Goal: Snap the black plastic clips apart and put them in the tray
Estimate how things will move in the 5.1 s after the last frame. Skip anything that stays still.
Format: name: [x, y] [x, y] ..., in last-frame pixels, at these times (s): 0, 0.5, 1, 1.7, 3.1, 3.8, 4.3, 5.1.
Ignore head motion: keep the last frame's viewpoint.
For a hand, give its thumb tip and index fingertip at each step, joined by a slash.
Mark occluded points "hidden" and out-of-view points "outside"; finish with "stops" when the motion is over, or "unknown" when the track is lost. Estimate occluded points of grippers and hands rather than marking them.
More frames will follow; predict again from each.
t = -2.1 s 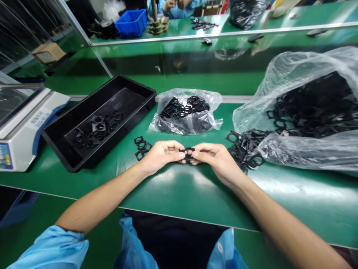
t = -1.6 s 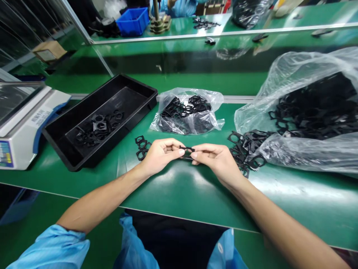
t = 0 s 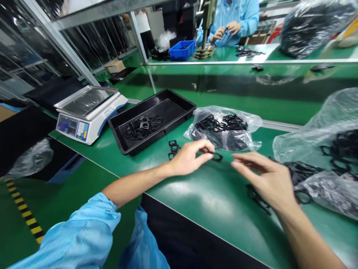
black plastic ring clip: hidden hidden [263, 176] [236, 178] [226, 167] [225, 165] stops
left hand: [209, 150]/[211, 152] [161, 141]/[161, 139] [178, 163]/[179, 161] [227, 184]/[231, 189] [224, 166]/[220, 161] [220, 161]/[221, 161] stops
right hand: [237, 158]/[234, 157] [266, 169]/[257, 166] [273, 175]/[264, 169] [241, 176]/[244, 176] [231, 170]/[226, 170] [227, 164]/[225, 159] [225, 169]/[224, 161] [223, 168]/[226, 166]

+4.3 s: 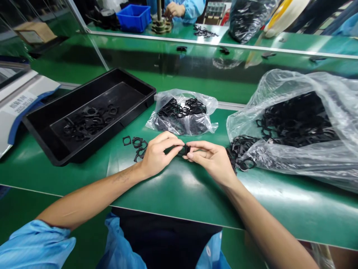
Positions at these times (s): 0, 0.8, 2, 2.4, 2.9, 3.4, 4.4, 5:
left hand: [181, 145]/[183, 146] [181, 147]/[184, 148] [181, 147]/[181, 148] [181, 147]/[185, 146] [184, 150]/[186, 146] [185, 153]/[188, 153] [183, 150]/[188, 149] [184, 146]/[181, 145]
right hand: [186, 154]/[187, 145] [184, 155]/[189, 150] [189, 149]/[197, 151] [192, 144]/[196, 147] [194, 147]/[193, 148] [197, 147]/[192, 148] [195, 147]/[193, 149] [188, 148]/[192, 148]

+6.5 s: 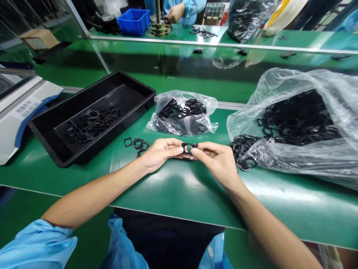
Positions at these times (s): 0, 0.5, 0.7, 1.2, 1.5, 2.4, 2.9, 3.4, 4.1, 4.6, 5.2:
right hand: [189, 150]/[192, 151] [188, 150]/[192, 152] [189, 147]/[188, 148] [183, 153]/[186, 151] [187, 149]/[189, 150] [188, 148]/[189, 155] [188, 148]/[191, 156] [188, 148]/[190, 157] [186, 151]/[189, 159] [186, 150]/[189, 157] [189, 148]/[190, 147]

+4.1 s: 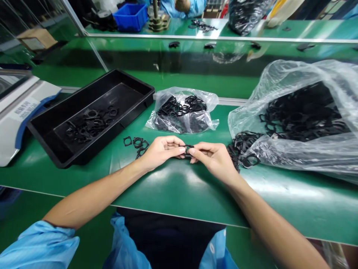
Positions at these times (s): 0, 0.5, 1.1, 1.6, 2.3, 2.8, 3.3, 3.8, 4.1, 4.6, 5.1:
black plastic ring clip: [187, 151] [187, 150] [188, 150] [187, 148] [183, 146] [187, 148] [177, 140] hidden hidden hidden hidden
black plastic ring clip: hidden hidden hidden hidden hidden hidden hidden hidden [190, 142] [187, 151] [185, 151]
small bunch of thin black frame pieces: hidden hidden hidden hidden hidden hidden hidden hidden hidden [179, 107] [139, 137]
left hand: [189, 150]/[184, 148] [188, 149]/[183, 148] [187, 149]/[185, 146] [187, 145]/[182, 144] [187, 143]/[183, 141] [187, 147]/[182, 144] [174, 140]/[174, 134] [131, 137]/[136, 134] [172, 112]/[179, 112] [184, 114]/[183, 100] [133, 135]/[145, 133]
right hand: [186, 149]/[190, 157] [186, 148]/[189, 155] [189, 147]/[191, 145] [188, 148]/[190, 146] [186, 156]/[183, 145] [188, 150]/[188, 147] [205, 145]/[199, 144] [243, 152]/[235, 152] [200, 144]/[193, 144] [192, 147]/[184, 145] [191, 148]/[183, 146]

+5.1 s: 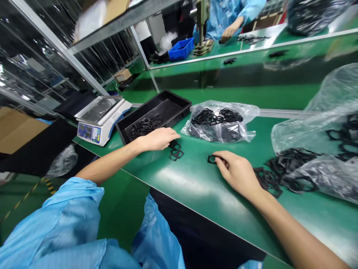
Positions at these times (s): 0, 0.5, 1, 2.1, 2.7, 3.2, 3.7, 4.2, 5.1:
black plastic ring clip: [213, 159] [212, 159] [212, 159] [210, 156] [210, 154] [215, 154] [223, 149] [219, 148] [212, 153]
thin black square frame piece: hidden hidden hidden [182, 141] [188, 137] [194, 140] [200, 143] [207, 146] [210, 151]
small bunch of thin black frame pieces: [174, 142] [162, 127] hidden hidden hidden hidden hidden hidden hidden
left hand: [170, 140]/[179, 139] [157, 123]/[163, 121] [178, 153]/[179, 139] [176, 146]/[177, 148] [186, 139]/[194, 135] [211, 145]/[222, 148] [210, 148]/[215, 149] [206, 143]/[204, 144] [208, 149]/[207, 149]
right hand: [218, 156]/[211, 155] [217, 156]/[211, 155] [217, 156]/[211, 155] [215, 154]/[215, 155] [210, 152]/[217, 153] [214, 153]/[220, 150] [220, 149]/[228, 150] [220, 147]/[226, 155] [213, 152]/[217, 160]

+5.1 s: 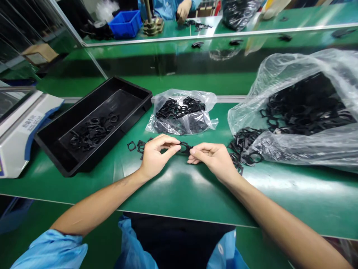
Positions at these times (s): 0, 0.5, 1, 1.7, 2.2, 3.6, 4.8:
black plastic ring clip: [185, 148] [184, 151] [185, 151] [185, 150] [187, 153] [188, 150] [188, 155]
thin black square frame piece: [182, 147] [183, 150] [184, 150] [184, 150] [186, 153] [188, 151] [187, 155]
left hand: [180, 145]/[178, 145] [180, 147]/[179, 145] [180, 148]/[180, 148] [180, 149]/[178, 150] [183, 151]/[180, 153] [185, 151]/[183, 147] [187, 160]/[185, 155]
right hand: [187, 149]/[191, 155] [187, 151]/[190, 158] [184, 155]/[188, 157] [189, 153]/[188, 156] [187, 153]/[191, 159] [190, 149]/[194, 148] [187, 153]/[191, 154]

